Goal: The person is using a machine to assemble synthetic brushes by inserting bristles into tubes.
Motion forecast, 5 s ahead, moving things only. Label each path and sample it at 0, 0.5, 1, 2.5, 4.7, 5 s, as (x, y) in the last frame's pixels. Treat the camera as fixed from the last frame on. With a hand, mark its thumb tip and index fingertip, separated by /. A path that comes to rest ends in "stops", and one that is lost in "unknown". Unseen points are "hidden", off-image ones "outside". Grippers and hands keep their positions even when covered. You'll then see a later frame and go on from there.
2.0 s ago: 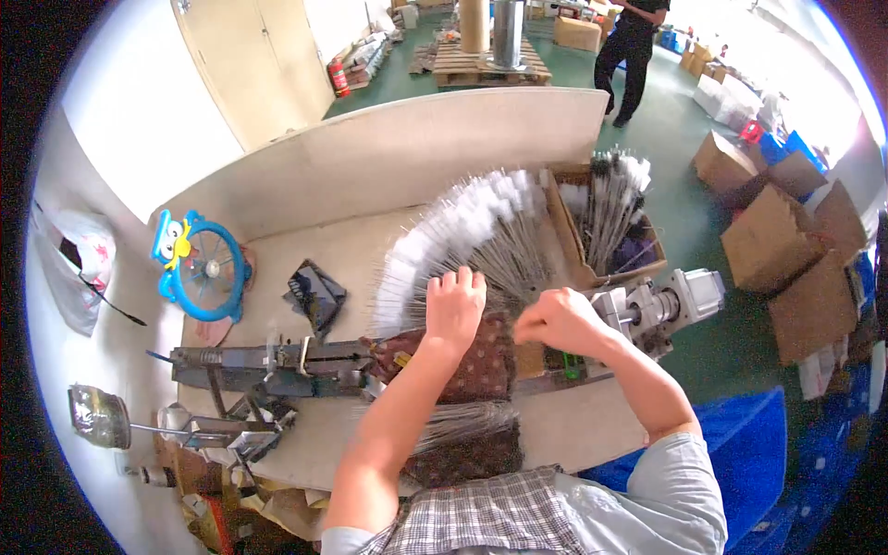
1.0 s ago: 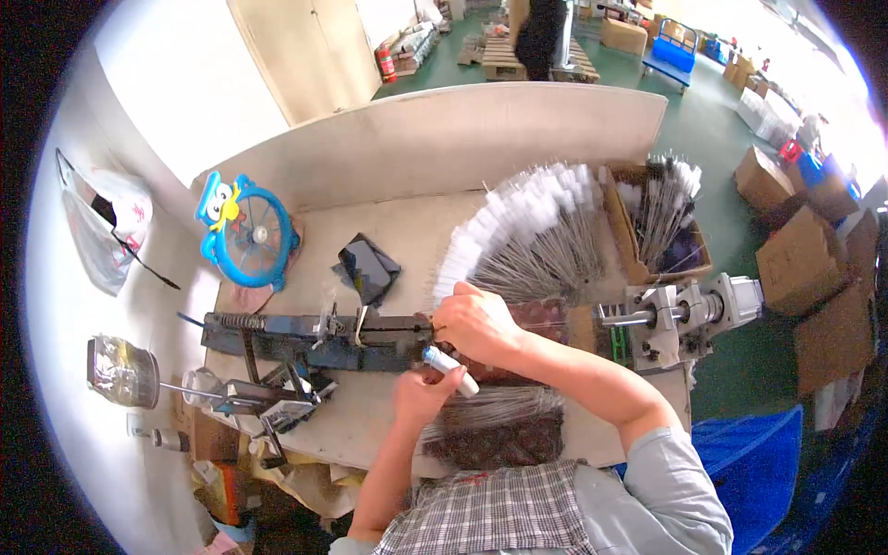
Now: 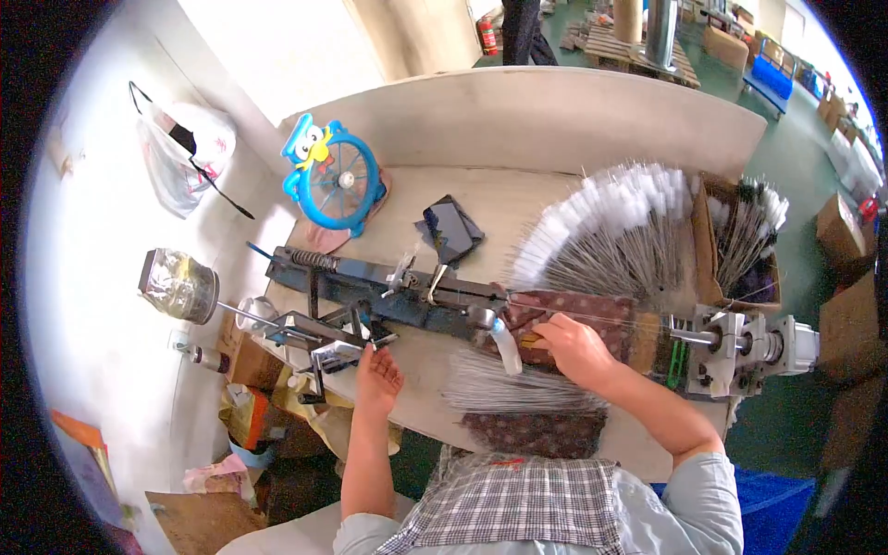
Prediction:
small yellow bristle clip: (530, 340) (565, 316) (588, 323) (525, 307) (531, 314) (532, 328)
left hand: (369, 345)/(382, 352) (489, 355)/(492, 359) (570, 321)/(576, 318) (517, 313)/(520, 307) (493, 312)/(525, 308) (505, 336)/(515, 324)
right hand: (544, 348)/(538, 332) (584, 319)/(579, 307) (608, 328)/(606, 316) (545, 324)/(540, 307) (574, 333)/(575, 325) (571, 380)/(574, 368)

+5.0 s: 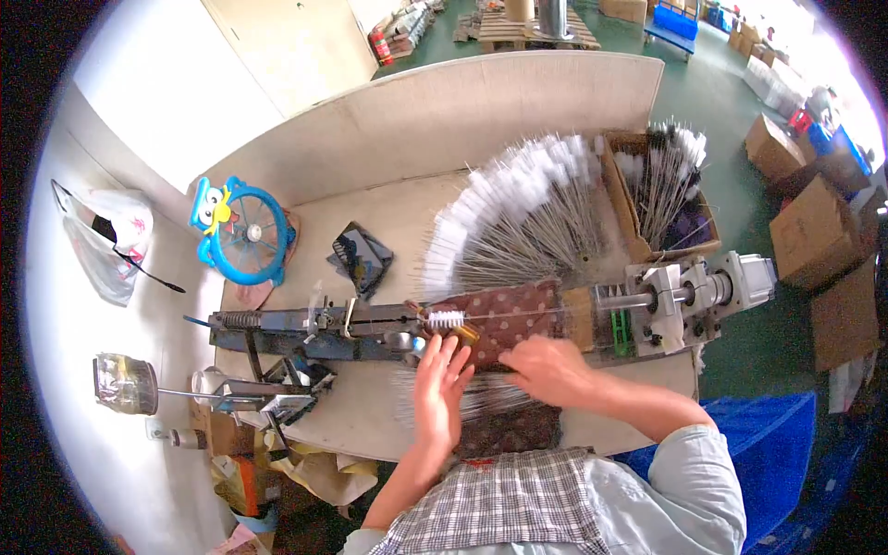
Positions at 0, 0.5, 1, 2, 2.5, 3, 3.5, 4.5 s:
white clamp lever handle: (419, 347) (419, 347) (419, 347) (419, 347) (419, 347) (419, 347) (356, 366) (426, 358)
wire-stem brush with white bristles: (479, 316) (479, 316) (479, 316) (495, 262) hidden hidden hidden hidden
wire-stem brush with white bristles: hidden hidden hidden hidden (532, 280) (491, 310) (499, 312) (513, 317)
left hand: (427, 354)/(439, 337) (253, 439)/(269, 436) (393, 388)/(403, 375) (520, 317)/(514, 317) (505, 308)/(505, 305) (475, 293)/(472, 293) (389, 370)/(403, 368) (451, 362)/(437, 358)
right hand: (511, 379)/(511, 366) (537, 374)/(540, 369) (560, 364)/(554, 359) (595, 282)/(581, 272) (581, 307)/(581, 299) (500, 319)/(499, 310) (434, 323)/(437, 317) (471, 350)/(462, 344)

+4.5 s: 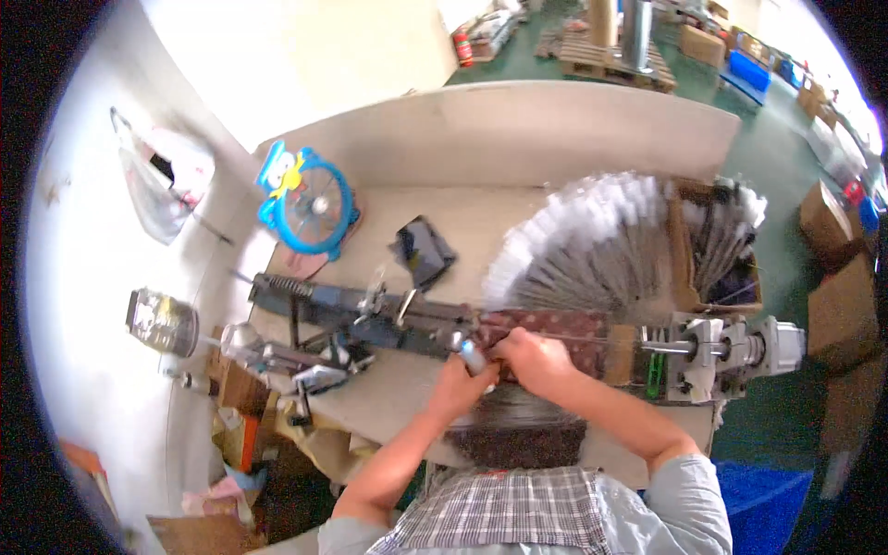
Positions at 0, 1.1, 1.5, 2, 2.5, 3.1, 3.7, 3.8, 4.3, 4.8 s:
small yellow bristle clip: hidden (558, 331) (520, 327) (516, 331) (506, 327) (495, 324) (509, 326) stops
left hand: (492, 368)/(479, 362) (529, 341)/(538, 342) (494, 334)/(503, 336) (488, 329)/(514, 338) (475, 328)/(501, 327) (496, 336)/(495, 330) (500, 333)/(501, 328) (499, 335)/(498, 331) (491, 333)/(494, 333) (498, 335)/(498, 330)
right hand: (515, 361)/(507, 353) (571, 335)/(567, 321) (549, 332)/(545, 322) (513, 324)/(516, 319) (504, 339)/(507, 315) (512, 346)/(507, 325) (519, 341)/(523, 314) (518, 346)/(517, 322) stops

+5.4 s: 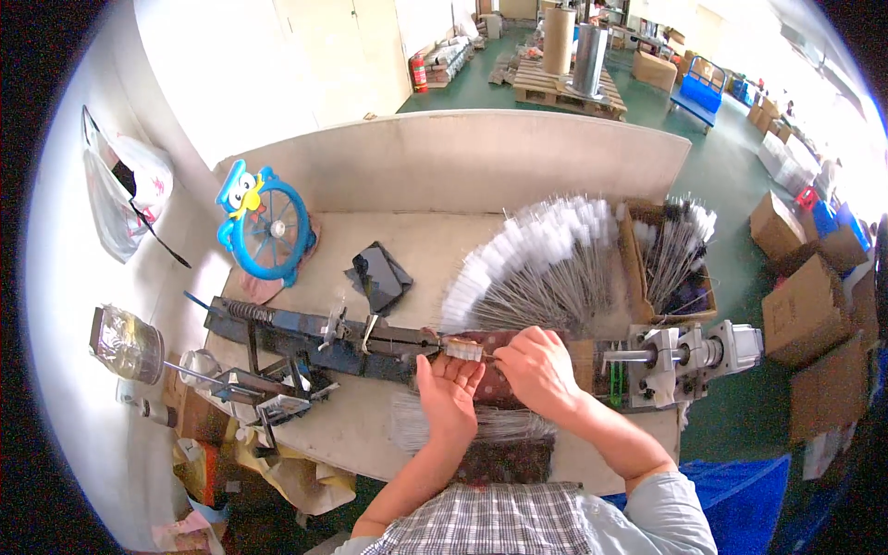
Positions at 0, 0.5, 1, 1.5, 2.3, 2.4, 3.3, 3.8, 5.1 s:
white clamp lever handle: hidden (463, 379) (463, 379) (463, 379) (463, 379) (463, 379) (426, 382) (454, 384) (446, 381)
wire-stem brush with white bristles: (488, 352) (488, 352) (488, 352) (488, 352) (587, 262) (573, 261) hidden hidden hidden
thin folded metal wire: hidden hidden hidden hidden (590, 292) (576, 298) (556, 353) hidden (500, 350)
black bristle cutter lever: (266, 432) (266, 432) (248, 425) (267, 428) stops
left hand: (419, 356)/(455, 346) (432, 382)/(444, 372) (239, 433)/(250, 429) (432, 387)/(436, 382) (524, 418)/(529, 426) (565, 378)/(567, 365) (422, 384)/(447, 395) (454, 379)/(443, 395) (356, 405)/(355, 401)
right hand: (501, 368)/(500, 354) (527, 390)/(525, 388) (501, 405)/(500, 401) (548, 399)/(540, 391) (648, 330)/(637, 311) (632, 328)/(617, 314) (458, 352)/(462, 347) (457, 353)/(458, 345) (539, 295)/(536, 287)

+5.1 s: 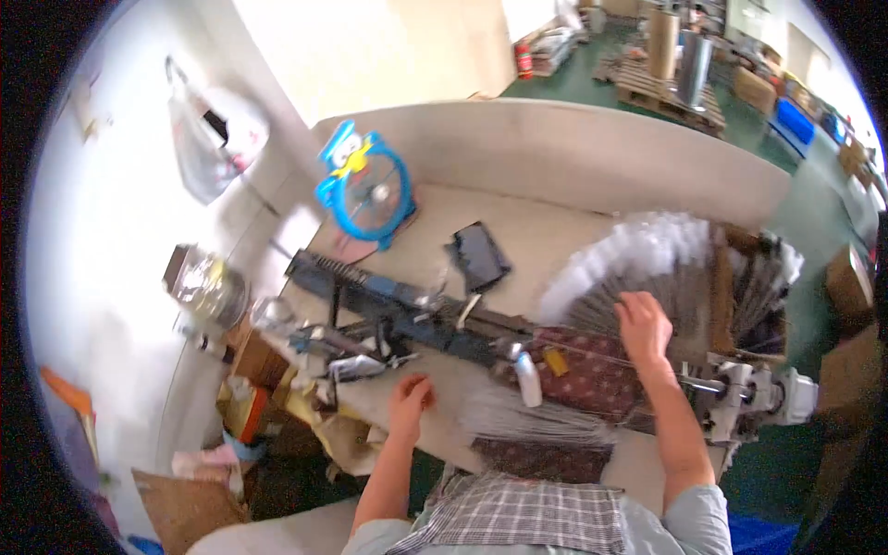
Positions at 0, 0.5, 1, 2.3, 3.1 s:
small yellow bristle clip: (556, 361) (552, 374) (607, 355) (557, 351) (554, 345)
left hand: (422, 383)/(422, 379) (396, 370)/(404, 372) (565, 376)/(570, 378) (523, 346)/(552, 348) (531, 353)/(536, 351)
right hand: (624, 306)/(622, 298) (557, 385)/(566, 372) (615, 363)/(612, 350) (552, 367)/(560, 339) (551, 364)/(550, 345)

